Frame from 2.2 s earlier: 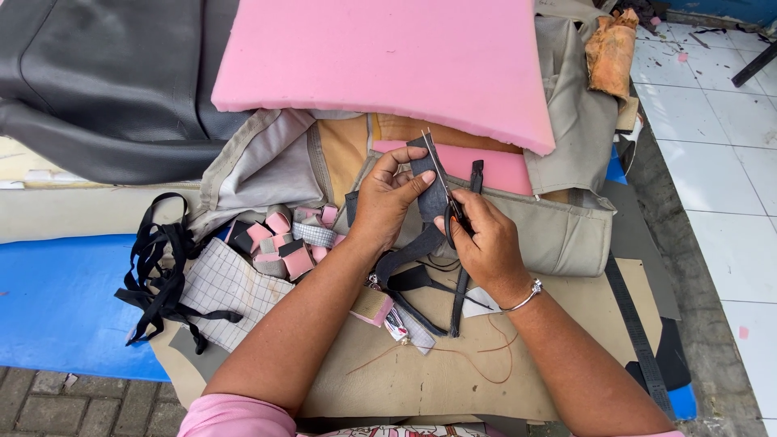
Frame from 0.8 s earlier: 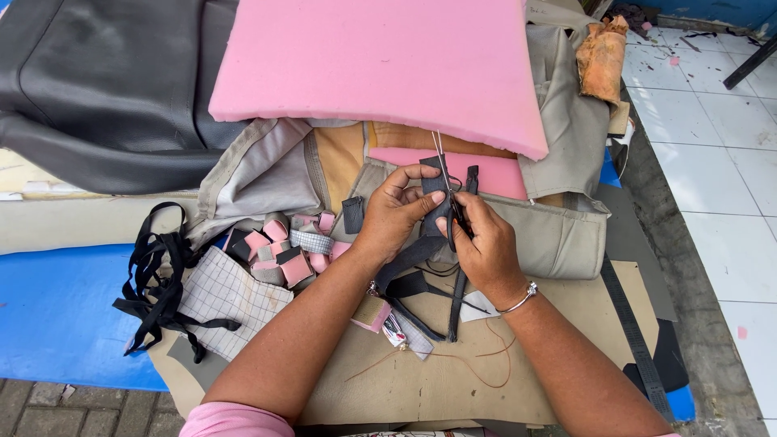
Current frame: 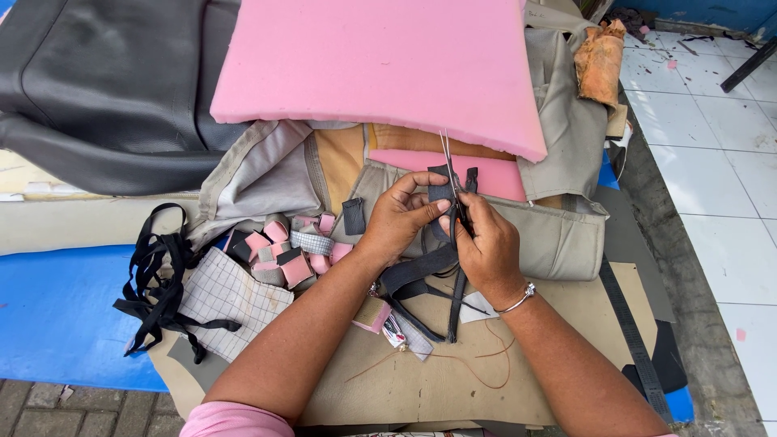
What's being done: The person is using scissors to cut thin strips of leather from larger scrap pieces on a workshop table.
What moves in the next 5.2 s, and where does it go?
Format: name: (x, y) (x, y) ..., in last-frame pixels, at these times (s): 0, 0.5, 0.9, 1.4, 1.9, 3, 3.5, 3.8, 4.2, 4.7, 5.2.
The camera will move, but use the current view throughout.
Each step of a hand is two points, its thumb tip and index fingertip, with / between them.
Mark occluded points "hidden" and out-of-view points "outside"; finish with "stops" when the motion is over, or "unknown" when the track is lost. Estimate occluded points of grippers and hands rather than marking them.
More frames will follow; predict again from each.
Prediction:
orange and black scissors: (454, 198) (459, 199) (471, 190) (461, 208) (447, 211) (434, 245) stops
dark grey leather strip: (438, 225) (441, 228) (427, 214) (396, 218) (378, 198) (413, 228) (416, 229) (404, 217) (400, 220) (414, 280) (414, 280)
grid-patterned fabric piece: (231, 303) (231, 303) (231, 303) (231, 303) (231, 303) (231, 303) (231, 303) (231, 303) (231, 303) (231, 303) (182, 303)
small pink foam square: hidden hidden hidden hidden hidden (430, 182) (423, 185) (430, 183) (433, 198) (437, 214) (437, 214)
bunch of pink and grey foam scraps: (285, 249) (285, 249) (285, 249) (285, 249) (285, 249) (285, 249) (285, 249) (285, 249) (285, 249) (285, 249) (250, 273)
left hand: (449, 202)/(443, 177) (451, 205)/(446, 180) (416, 176)/(387, 130) (393, 153)/(383, 144) (392, 131)/(382, 121) (426, 193)/(427, 172) (415, 202)/(414, 176) (398, 192)/(397, 169) (410, 188)/(411, 167) (279, 303)/(266, 236) (239, 318)/(211, 260)
right hand: (445, 212)/(456, 194) (450, 210)/(459, 197) (478, 214)/(483, 192) (474, 229)/(471, 208) (452, 218)/(454, 201) (444, 187)/(432, 174) (421, 194)/(423, 183) (426, 191)/(430, 185) (407, 213)/(404, 200) (372, 254)/(370, 218) (291, 285)/(257, 258)

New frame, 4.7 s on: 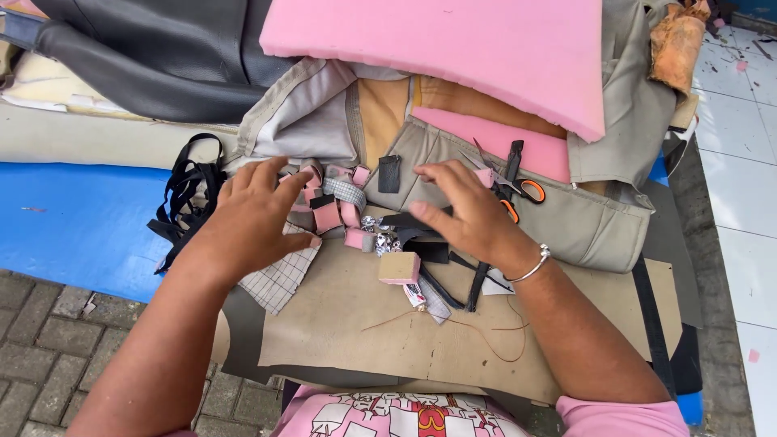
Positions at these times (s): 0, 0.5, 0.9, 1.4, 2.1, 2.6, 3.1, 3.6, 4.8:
orange and black scissors: (507, 185) (507, 185) (507, 185) (507, 185) (507, 185) (507, 185) (547, 185) (576, 185) (478, 166)
grid-patterned fabric piece: (279, 277) (236, 219) (261, 171) (434, 131) (447, 146) (458, 140) (441, 131) (450, 112) (450, 117)
small pink foam square: (483, 177) (483, 177) (483, 177) (488, 183) (495, 192) stops
bunch of pink and grey foam scraps: (328, 204) (287, 208) (331, 203) (372, 207) stops
left hand: (311, 244)/(306, 175) (270, 253)/(250, 191) (253, 235)/(237, 171) (400, 162)/(433, 131) (416, 161)/(400, 140) (415, 131)/(417, 98) (410, 109)/(399, 90) (438, 119)/(440, 85) (455, 151)/(437, 102)
right hand: (414, 207)/(416, 171) (322, 230)/(292, 197) (392, 218)/(388, 186) (464, 133)/(466, 119) (502, 183)/(503, 174) (537, 228)/(545, 217) (533, 211)/(538, 182) (520, 223)/(499, 187) (476, 218)/(462, 191)

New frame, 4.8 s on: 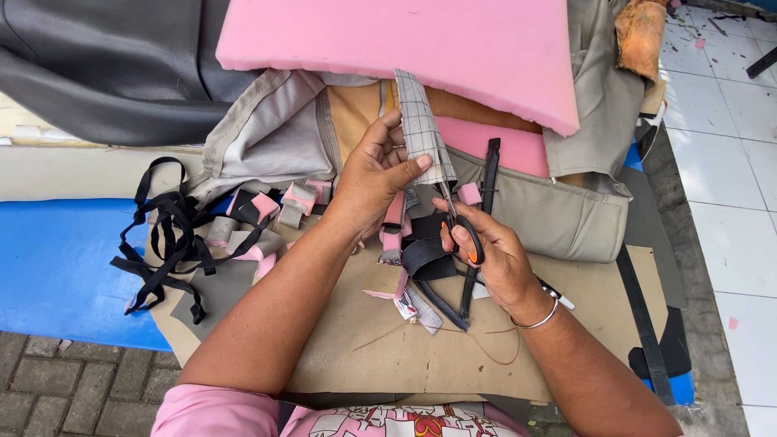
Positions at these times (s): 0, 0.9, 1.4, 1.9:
grid-patterned fabric piece: (421, 129) (424, 132) (429, 138) (436, 148)
left hand: (429, 161)/(406, 111) (439, 166)/(413, 109) (442, 174)/(420, 114) (446, 190)/(435, 126)
right hand: (457, 228)/(440, 201) (458, 231)/(437, 208) (459, 230)/(439, 214) (467, 232)/(438, 219)

